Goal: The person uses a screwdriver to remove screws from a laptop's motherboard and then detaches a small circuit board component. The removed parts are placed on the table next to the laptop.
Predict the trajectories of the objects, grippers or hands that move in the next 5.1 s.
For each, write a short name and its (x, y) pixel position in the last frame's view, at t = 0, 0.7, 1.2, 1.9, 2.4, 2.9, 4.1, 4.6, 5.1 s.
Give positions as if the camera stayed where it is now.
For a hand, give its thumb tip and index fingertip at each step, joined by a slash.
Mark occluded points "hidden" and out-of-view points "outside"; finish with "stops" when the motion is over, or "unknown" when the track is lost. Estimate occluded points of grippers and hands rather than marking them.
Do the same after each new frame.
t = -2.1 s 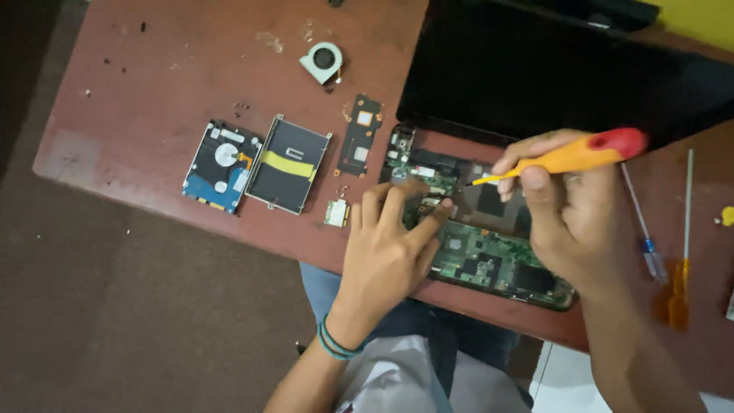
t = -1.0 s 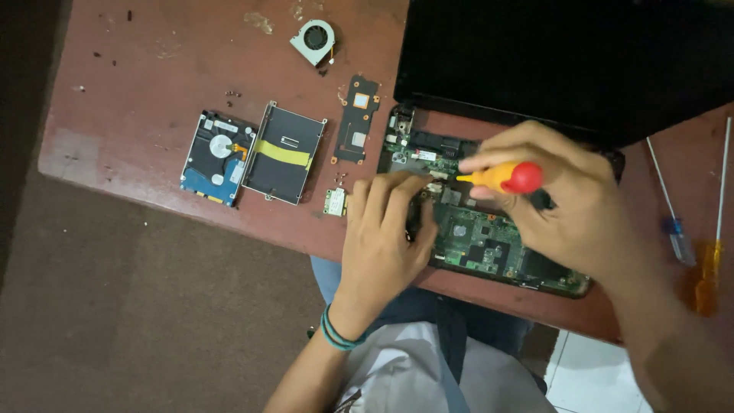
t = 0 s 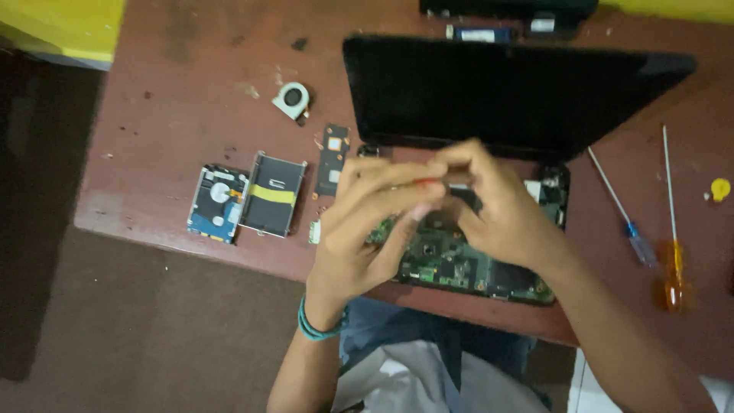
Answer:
orange screwdriver with red cap: (427, 185) (428, 193) (422, 195) (423, 191) (424, 188) (417, 204) (495, 156) (436, 173) (437, 165)
left hand: (428, 208)/(443, 195) (429, 239)/(435, 204) (429, 227)/(443, 209) (429, 226)/(437, 185) (413, 220)/(432, 199) (423, 217)/(429, 177) (375, 209)/(374, 191) (263, 216)/(259, 198) (211, 128)/(230, 114)
right hand: (429, 199)/(429, 170) (434, 204)/(423, 179) (434, 206)/(424, 174) (426, 204)/(423, 191) (438, 200)/(431, 161) (425, 216)/(413, 194) (474, 184)/(474, 135) (432, 199)/(431, 148) (435, 196)/(437, 143)

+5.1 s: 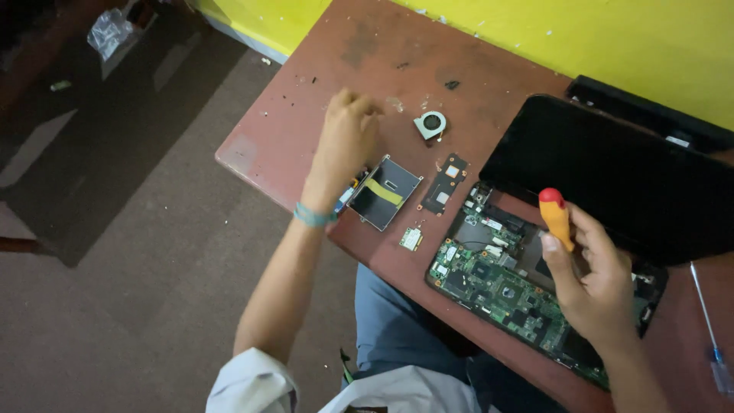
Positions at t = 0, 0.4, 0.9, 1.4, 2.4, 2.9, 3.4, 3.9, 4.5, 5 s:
orange screwdriver with red cap: (556, 220) (559, 225) (602, 235) (559, 205) (539, 216) (539, 211) (538, 211) (555, 227) (546, 213) (528, 209)
left hand: (364, 123)/(382, 117) (367, 112)/(381, 109) (473, 236)/(474, 218) (486, 249)/(495, 235) (523, 230)/(537, 189) (526, 223)/(538, 194) (533, 223)/(553, 216) (544, 237)/(549, 214) (525, 223)/(538, 199) (531, 228)/(527, 183)
right hand: (546, 245)/(561, 203) (550, 246)/(561, 204) (576, 231)/(577, 223) (533, 210)/(535, 196) (539, 226)/(553, 189) (529, 233)/(555, 195) (524, 240)/(541, 193) (525, 238)/(536, 203) (538, 235)/(540, 191) (532, 230)/(531, 201)

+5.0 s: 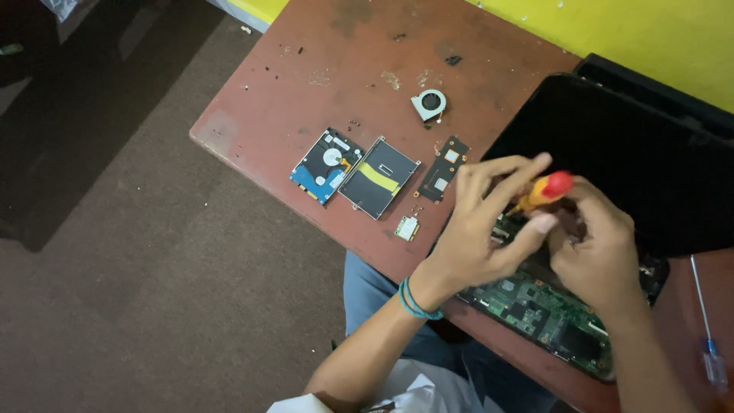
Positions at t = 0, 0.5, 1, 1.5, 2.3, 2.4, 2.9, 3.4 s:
orange screwdriver with red cap: (541, 193) (548, 208) (551, 191) (589, 190) (507, 266) stops
left hand: (547, 214)/(547, 165) (552, 218)/(554, 178) (529, 203)/(537, 179) (506, 223)/(515, 201) (463, 204)/(464, 195) (427, 179)/(431, 175) (359, 81)/(372, 83) (356, 85)/(375, 83)
right hand: (542, 215)/(542, 185) (530, 227)/(552, 180) (539, 210)/(539, 189) (574, 209)/(568, 181) (525, 275)/(520, 284) (506, 285)/(510, 281) (497, 289)/(511, 281) (498, 289)/(509, 278)

